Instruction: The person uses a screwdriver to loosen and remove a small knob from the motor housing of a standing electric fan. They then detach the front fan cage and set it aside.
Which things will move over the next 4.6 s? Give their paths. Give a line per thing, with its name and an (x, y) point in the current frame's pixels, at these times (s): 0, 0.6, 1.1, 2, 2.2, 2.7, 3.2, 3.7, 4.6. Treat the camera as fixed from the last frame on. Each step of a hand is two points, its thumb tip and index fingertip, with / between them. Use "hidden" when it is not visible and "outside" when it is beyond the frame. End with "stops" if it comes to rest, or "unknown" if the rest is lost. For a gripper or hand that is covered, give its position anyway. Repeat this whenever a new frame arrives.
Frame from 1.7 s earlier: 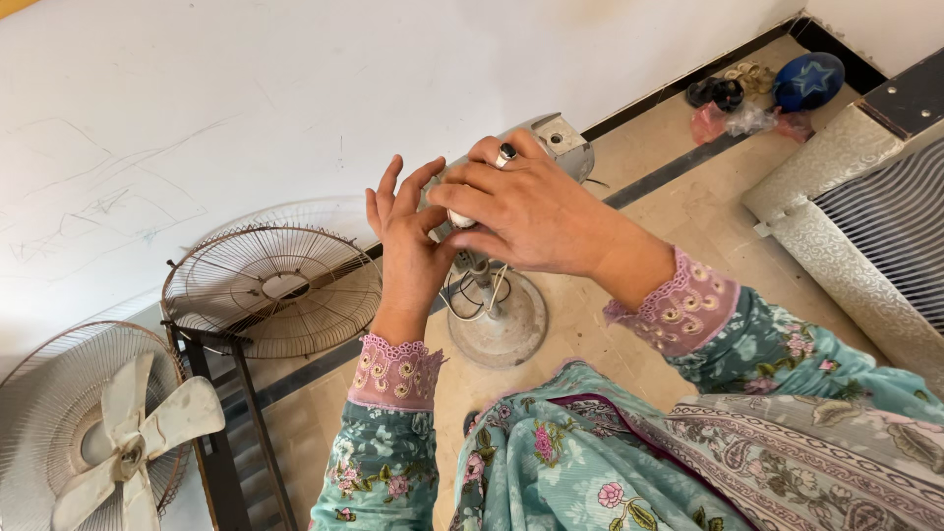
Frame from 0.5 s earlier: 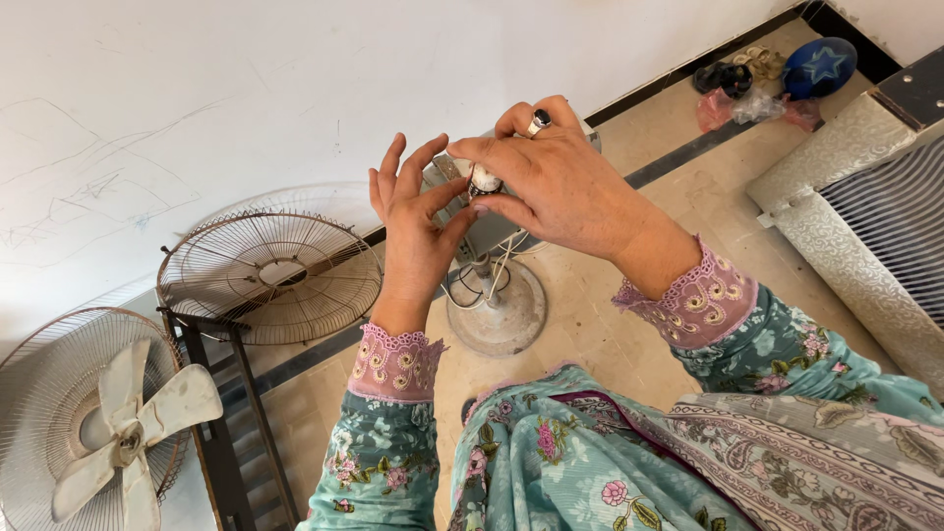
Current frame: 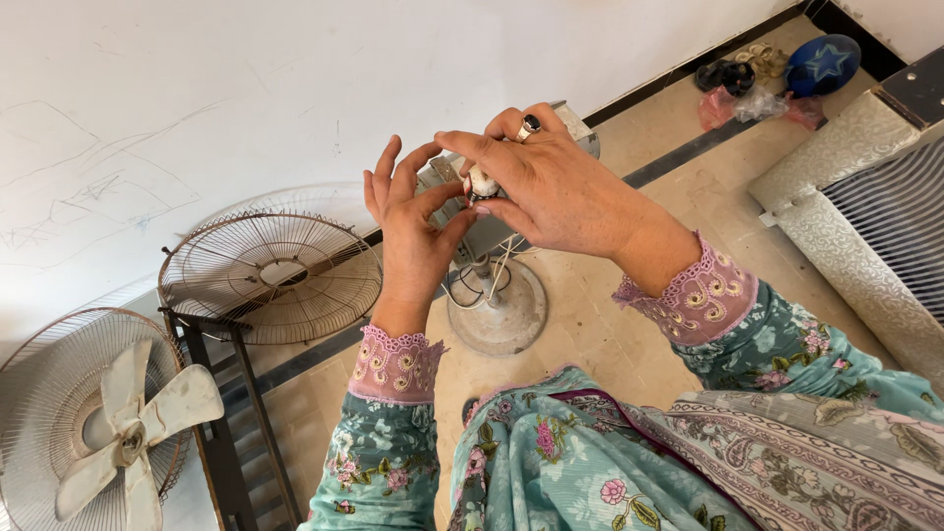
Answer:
screwdriver with stars-and-stripes handle: (482, 183) (481, 186) (477, 193) (478, 198) (477, 199) (473, 207) (473, 212) (472, 202) (454, 219)
left hand: (481, 217)/(471, 197) (478, 219)/(468, 191) (472, 221)/(472, 192) (473, 222)/(467, 200) (473, 223)/(468, 201) (468, 228)/(462, 209) (465, 229)/(464, 208) (465, 221)/(468, 197) (460, 244)/(451, 213)
right hand: (475, 214)/(438, 131) (483, 212)/(437, 141) (476, 226)/(469, 178) (483, 228)/(463, 191) (482, 229)/(462, 193) (483, 236)/(461, 204) (478, 242)/(462, 202) (466, 236)/(470, 185) (452, 264)/(423, 197)

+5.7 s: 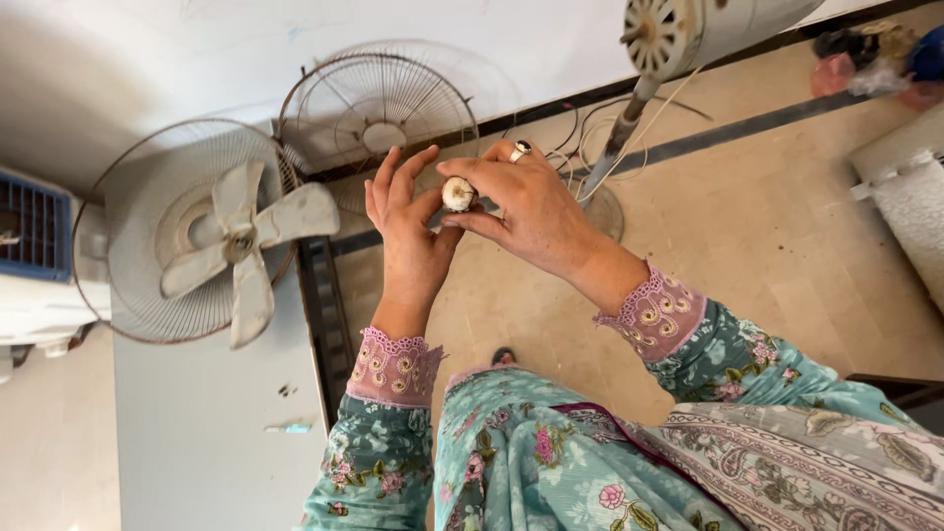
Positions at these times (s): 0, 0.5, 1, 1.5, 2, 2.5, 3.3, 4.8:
screwdriver with stars-and-stripes handle: (457, 193) (370, 275) (281, 348) (262, 336) (280, 323) (286, 315) (287, 337) (598, 45)
left hand: (465, 219)/(459, 196) (387, 291)/(381, 270) (298, 361)/(286, 332) (279, 342)/(265, 324) (286, 331)/(279, 310) (289, 320)/(283, 302) (290, 348)/(285, 323) (616, 71)/(604, 42)
right hand: (448, 229)/(444, 168) (365, 313)/(351, 257) (273, 383)/(254, 333) (297, 348)/(292, 320) (333, 353)/(331, 342) (328, 336)/(327, 330) (331, 328)/(331, 327) (703, 36)/(715, 20)

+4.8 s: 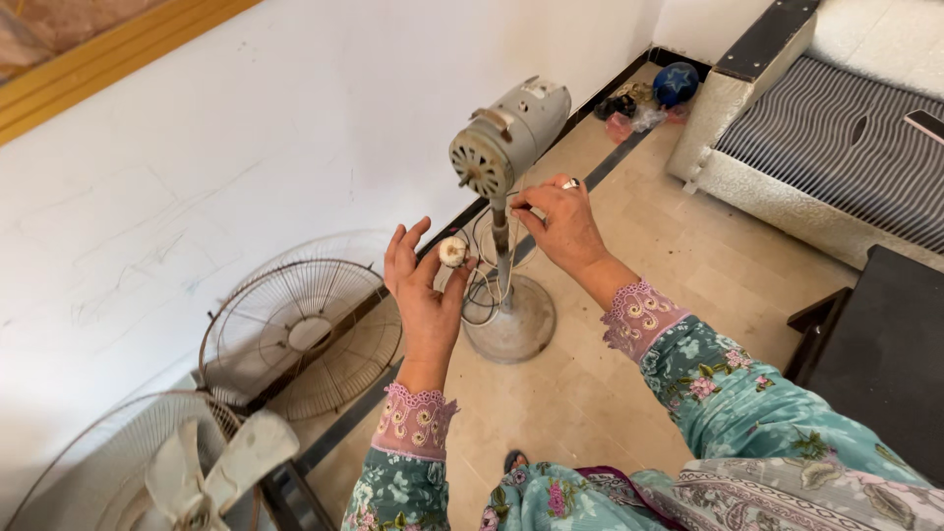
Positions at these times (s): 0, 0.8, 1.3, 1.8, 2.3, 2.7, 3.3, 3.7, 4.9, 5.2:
screwdriver with stars-and-stripes handle: (453, 252) (431, 148) (436, 157) (469, 179) (487, 187) (484, 183) (470, 185) stops
grey pedestal fan motor housing: (510, 136) (510, 136) (524, 159) (513, 152) (502, 147) (492, 136) (481, 138) stops
small metal screw: (512, 205) (488, 100) hidden hidden hidden hidden hidden hidden hidden hidden
left hand: (472, 262)/(456, 250) (448, 152)/(431, 139) (448, 160)/(433, 149) (479, 184)/(465, 172) (489, 198)/(477, 172) (498, 196)/(479, 179) (492, 196)/(479, 185) (489, 194)/(475, 183) (496, 193)/(487, 181) (491, 191)/(479, 177)
right hand: (513, 215)/(514, 205) (489, 100)/(492, 94) (518, 127)/(522, 122) (472, 124)/(473, 124) (474, 139)/(472, 136) (491, 152)/(491, 146) (496, 171)/(490, 165) (499, 180)/(495, 177) (510, 167)/(507, 173) (508, 168)/(510, 172)

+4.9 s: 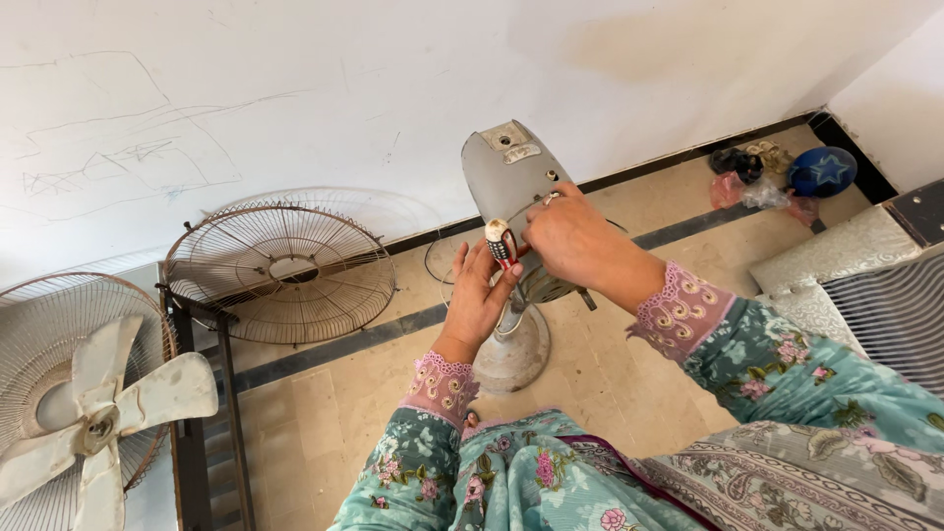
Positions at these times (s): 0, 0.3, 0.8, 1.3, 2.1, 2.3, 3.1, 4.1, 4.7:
screwdriver with stars-and-stripes handle: (501, 245) (497, 244) (490, 224) (488, 222) (493, 224) (493, 226) (495, 229) (492, 240) (494, 239)
left hand: (519, 267)/(518, 247) (515, 264)/(509, 241) (515, 241)/(501, 224) (514, 236)/(503, 224) (518, 238)/(508, 226) (518, 239)/(510, 228) (520, 245)/(511, 230) (511, 258)/(509, 232) (509, 262)/(502, 238)
right hand: (547, 244)/(543, 247) (545, 246)/(545, 249) (545, 257)/(538, 252) (545, 259)/(537, 243) (545, 262)/(542, 242) (546, 263)/(541, 241) (543, 263)/(538, 240) (501, 271)/(469, 231) (491, 277)/(494, 238)

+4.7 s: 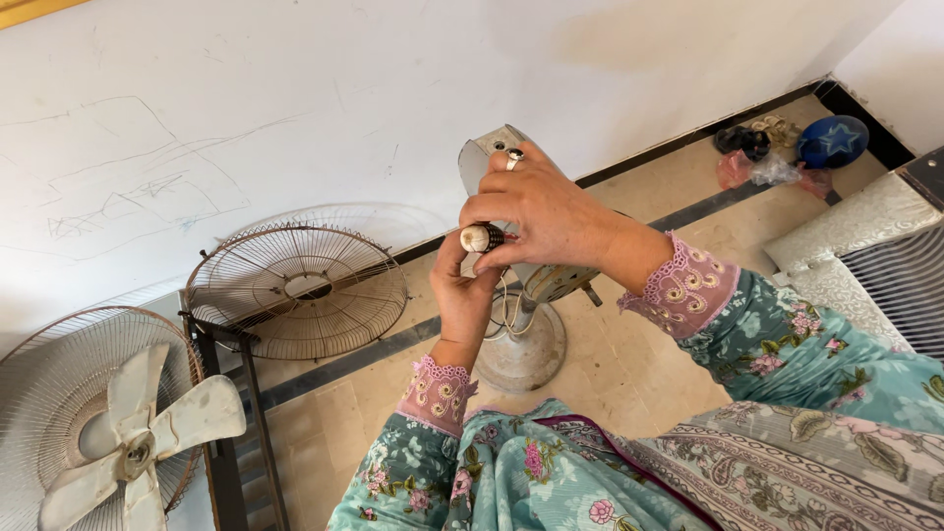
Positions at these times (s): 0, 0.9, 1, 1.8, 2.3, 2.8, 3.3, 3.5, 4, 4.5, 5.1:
screwdriver with stars-and-stripes handle: (482, 237) (478, 237) (476, 237) (474, 238) (462, 233) (462, 236) (469, 235) (471, 235) (473, 235) (477, 235) (489, 238)
left hand: (502, 258)/(491, 235) (506, 252)/(494, 235) (506, 252)/(495, 235) (503, 246)/(487, 234) (492, 239)/(477, 228) (493, 243)/(477, 231) (499, 243)/(485, 232) (501, 244)/(486, 232) (503, 244)/(488, 231) (506, 242)/(493, 228) (516, 248)/(503, 233)
right hand: (480, 275)/(479, 236) (475, 270)/(461, 238) (474, 273)/(456, 236) (535, 255)/(541, 246) (536, 249)/(537, 248) (544, 241)/(542, 245) (544, 237)/(551, 241) (548, 237)/(555, 241) (547, 232)/(553, 240) (551, 246)/(548, 242) (551, 245)/(550, 231)

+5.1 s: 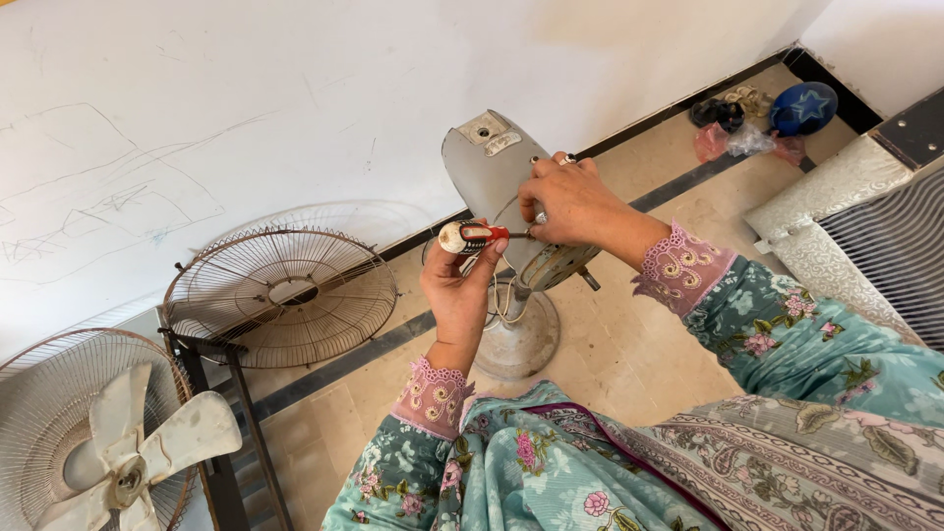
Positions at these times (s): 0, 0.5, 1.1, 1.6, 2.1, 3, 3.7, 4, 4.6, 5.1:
screwdriver with stars-and-stripes handle: (474, 236) (473, 237) (470, 241) (461, 249) (460, 248) (455, 239) (458, 238) (458, 237) (451, 241) (444, 245)
left hand: (501, 244)/(487, 229) (501, 245)/(489, 230) (497, 254)/(493, 239) (498, 253)/(482, 235) (491, 255)/(478, 236) (497, 249)/(417, 204) (490, 251)/(418, 204) (490, 250)/(419, 206) (487, 247)/(420, 210) (481, 249)/(415, 216)
right hand: (538, 237)/(536, 223) (538, 216)/(521, 209) (482, 265)/(445, 245) (465, 275)/(453, 259) (462, 276)/(456, 259) (452, 270)/(444, 237) (470, 270)/(418, 233) (473, 267)/(427, 217) (533, 237)/(532, 237) (532, 247)/(530, 246)

